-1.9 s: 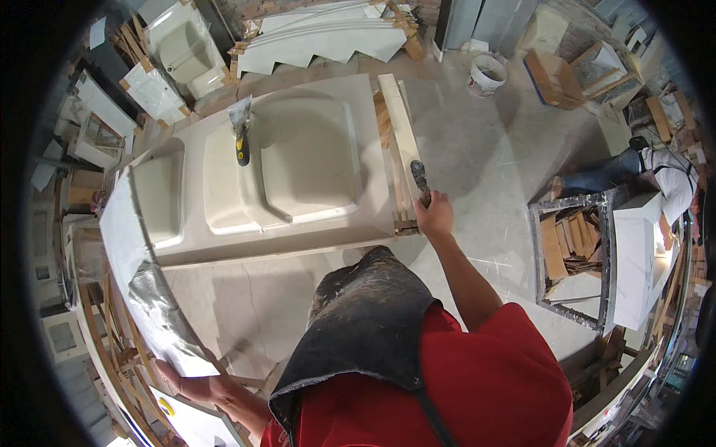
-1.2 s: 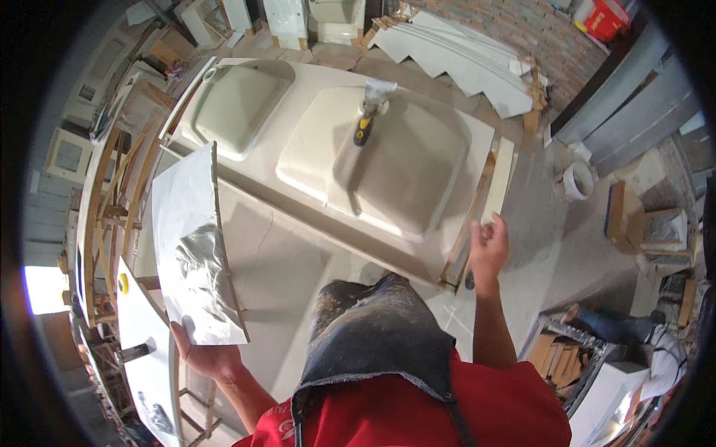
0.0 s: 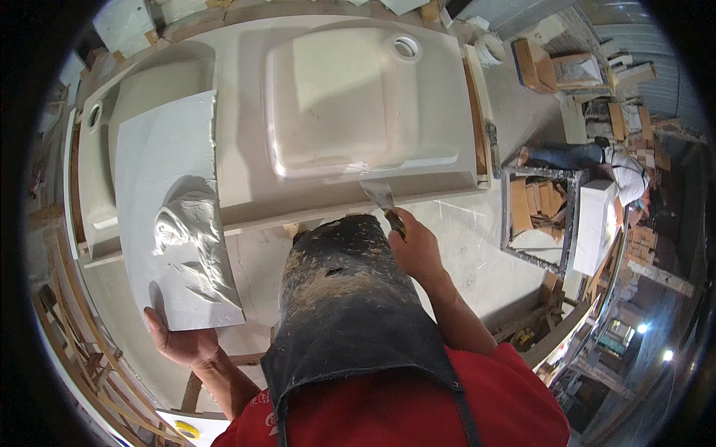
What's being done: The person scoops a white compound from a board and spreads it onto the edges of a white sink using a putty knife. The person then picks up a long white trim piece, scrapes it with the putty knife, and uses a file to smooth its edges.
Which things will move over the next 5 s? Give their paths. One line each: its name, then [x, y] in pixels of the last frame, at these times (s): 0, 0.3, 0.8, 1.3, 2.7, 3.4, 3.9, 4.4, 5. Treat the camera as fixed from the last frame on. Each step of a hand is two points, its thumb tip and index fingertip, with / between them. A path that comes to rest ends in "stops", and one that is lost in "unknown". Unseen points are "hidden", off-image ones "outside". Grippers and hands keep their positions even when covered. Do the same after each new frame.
white mixing board with compound: [173, 212] [175, 214] [181, 215] [183, 212] [174, 211] [169, 215] [165, 217] [164, 210] [159, 217]
putty knife with yellow and black handle: [387, 210] [372, 205] [367, 201] [369, 205] [396, 199] [354, 202] [303, 205] [392, 193] [385, 181]
left hand: [145, 314]/[152, 276] [136, 307]/[148, 268] [136, 304]/[150, 265] [137, 301]/[150, 262] [133, 303]/[146, 263] [129, 305]/[142, 266] [129, 307]/[139, 266] [125, 300]/[138, 261] [121, 305]/[133, 265]
right hand: [394, 233]/[398, 211] [373, 224]/[381, 204] [365, 218]/[376, 202] [366, 217]/[375, 212] [406, 202]/[412, 216] [362, 204]/[368, 217] [315, 207]/[321, 209] [394, 204]/[402, 197] [387, 193]/[394, 185]

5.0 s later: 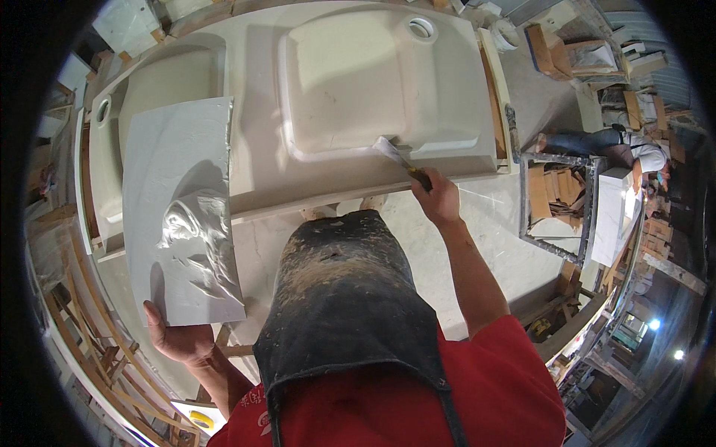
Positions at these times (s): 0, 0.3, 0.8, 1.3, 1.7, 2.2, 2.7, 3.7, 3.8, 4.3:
white mixing board with compound: [179, 215] [172, 215] [146, 135] [210, 157] [263, 206] [168, 135] [335, 181] [263, 214] [250, 208] [185, 203]
putty knife with yellow and black handle: [409, 169] [335, 174] [293, 215] [332, 128] [355, 132] [398, 140] [451, 157] [448, 222] [462, 221] [378, 232]
left hand: [143, 307]/[154, 265] [141, 309]/[153, 266] [148, 252]/[156, 203] [141, 275]/[166, 212] [202, 226]/[218, 189] [166, 260]/[173, 196] [331, 323]/[321, 270] [250, 326]/[242, 279] [237, 329]/[232, 282] [193, 338]/[189, 284]
right hand: [412, 182]/[418, 173] [343, 189]/[343, 170] [308, 228]/[293, 207] [355, 137]/[325, 110] [285, 164]/[276, 166] [441, 177]/[393, 114] [487, 163]/[441, 136] [469, 238]/[454, 220] [479, 237]/[465, 215] [400, 232]/[371, 220]

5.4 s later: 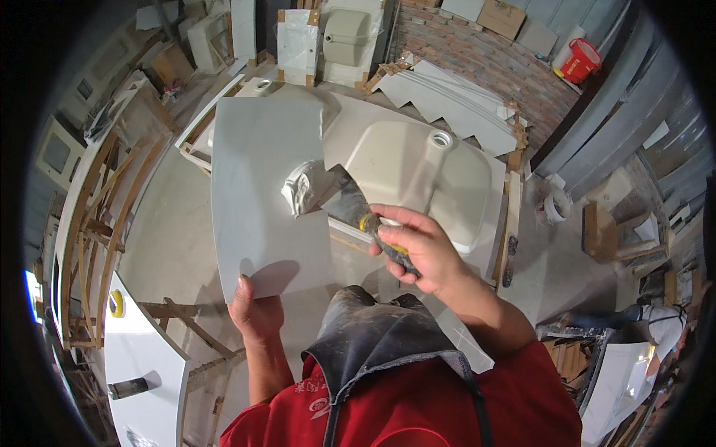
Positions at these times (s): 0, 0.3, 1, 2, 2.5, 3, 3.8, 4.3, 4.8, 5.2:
white mixing board with compound: [272, 196] [273, 223] [241, 250] [214, 347] [149, 316] [182, 332] [192, 288] [239, 274] [359, 311] [466, 333]
putty knife with yellow and black handle: [368, 222] [371, 195] [322, 241] [251, 284] [250, 356] [262, 301] [225, 309] [302, 331] [460, 404] [502, 420]
left hand: [233, 279]/[248, 251] [218, 290]/[234, 267] [213, 310]/[221, 282] [209, 402]/[206, 374] [165, 371]/[165, 348] [170, 368]/[181, 342] [161, 325]/[174, 306] [191, 303]/[209, 287] [273, 347]/[298, 322] [403, 359]/[418, 332]
right hand: [385, 230]/[372, 211] [386, 199]/[372, 184] [344, 253]/[319, 236] [264, 282]/[255, 287] [254, 364]/[254, 342] [262, 309]/[264, 289] [240, 320]/[220, 303] [315, 351]/[300, 326] [465, 416]/[463, 400] [500, 432]/[499, 418]

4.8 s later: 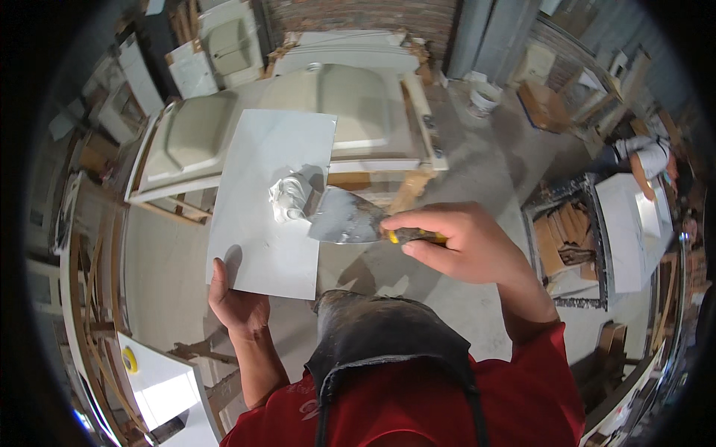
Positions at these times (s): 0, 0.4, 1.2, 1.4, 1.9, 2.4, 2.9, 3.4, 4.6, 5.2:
white mixing board with compound: [271, 201] [382, 180] [524, 185] [510, 177] [497, 167] [569, 226] [568, 385] outside hidden hidden
putty knife with yellow and black handle: [393, 230] [492, 260] [556, 286] [569, 255] [572, 222] [574, 328] [483, 435] outside [542, 290] [546, 189]
left hand: [211, 261]/[228, 235] [305, 205]/[325, 191] [501, 174]/[507, 185] [486, 167]/[487, 177] [487, 169]/[477, 168] [571, 193]/[563, 203] [588, 361]/[578, 370] outside [478, 390]/[470, 388] [449, 173]/[432, 169]
right hand: [411, 246]/[391, 223] [500, 277]/[487, 261] [553, 289]/[550, 289] [563, 261]/[563, 260] [567, 224]/[566, 225] [570, 318]/[567, 321] [491, 423]/[486, 426] [463, 445]/[458, 446] [544, 304]/[546, 300] [540, 199]/[543, 198]

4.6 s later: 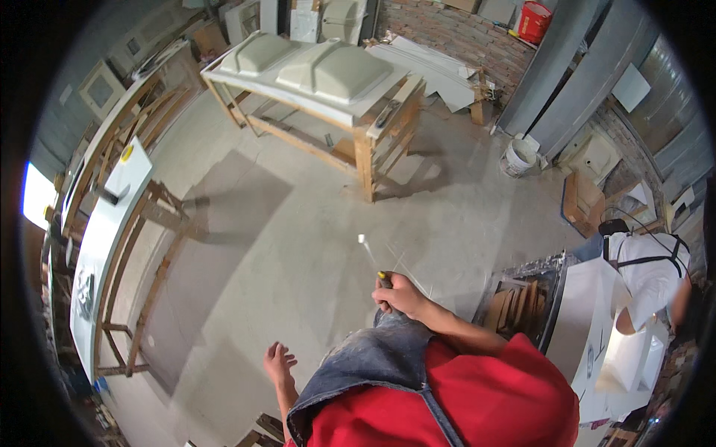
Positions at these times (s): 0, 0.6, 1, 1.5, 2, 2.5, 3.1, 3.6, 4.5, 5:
putty knife with yellow and black handle: [381, 275] [472, 200] [479, 144] [454, 89] [465, 77] [465, 73] [447, 66] [393, 37] [409, 27] [423, 41]
dark worn putty knife: [381, 118] [381, 118] [393, 120] [331, 45] [338, 39] stops
long white trim strip: [394, 106] [394, 106] [394, 106] [394, 106] [394, 106] [401, 117] [392, 85] [352, 76] [430, 115] [416, 174]
left hand: [281, 345]/[280, 342] [386, 143]/[376, 136] [390, 136]/[382, 136] [337, 49]/[329, 57] [352, 68]/[343, 63] [404, 125]/[391, 117] [400, 85]/[405, 97] [348, 68]/[340, 68] [435, 112]/[427, 116] [421, 172]/[406, 183]
right hand: [374, 292]/[381, 292] [458, 205]/[464, 207] [466, 149]/[471, 150] [449, 95]/[453, 95] [462, 82]/[465, 82] [461, 79]/[464, 79] [443, 73]/[447, 72] [399, 44]/[399, 44] [406, 32]/[407, 33] [421, 45]/[421, 46]

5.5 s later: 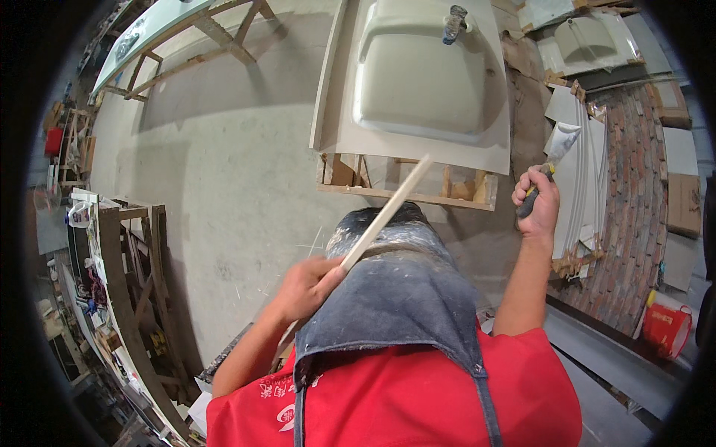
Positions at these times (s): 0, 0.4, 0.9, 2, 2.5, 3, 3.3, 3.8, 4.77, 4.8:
putty knife with yellow and black handle: [546, 170] [543, 184] [529, 160] [206, 156] [229, 104] [177, 158] [150, 185] [136, 197] [216, 194] [217, 201]
long white trim strip: [349, 259] [412, 172] [267, 86] [245, 195] [192, 229] [241, 220] [231, 217] [227, 216] [226, 229] [227, 230]
left hand: [341, 275]/[345, 261] [398, 206]/[398, 190] [228, 88]/[295, 70] [235, 217]/[273, 206] [171, 241]/[187, 208] [212, 230]/[242, 220] [209, 229]/[238, 218] [208, 227]/[236, 212] [197, 235]/[226, 225] [197, 236]/[225, 225]
right hand: [532, 168]/[532, 171] [529, 183]/[529, 186] [514, 161]/[515, 162] [211, 161]/[212, 168] [239, 97]/[226, 99] [180, 157]/[183, 148] [152, 184]/[154, 175] [139, 199]/[140, 187] [231, 193]/[218, 181] [233, 201]/[220, 190]

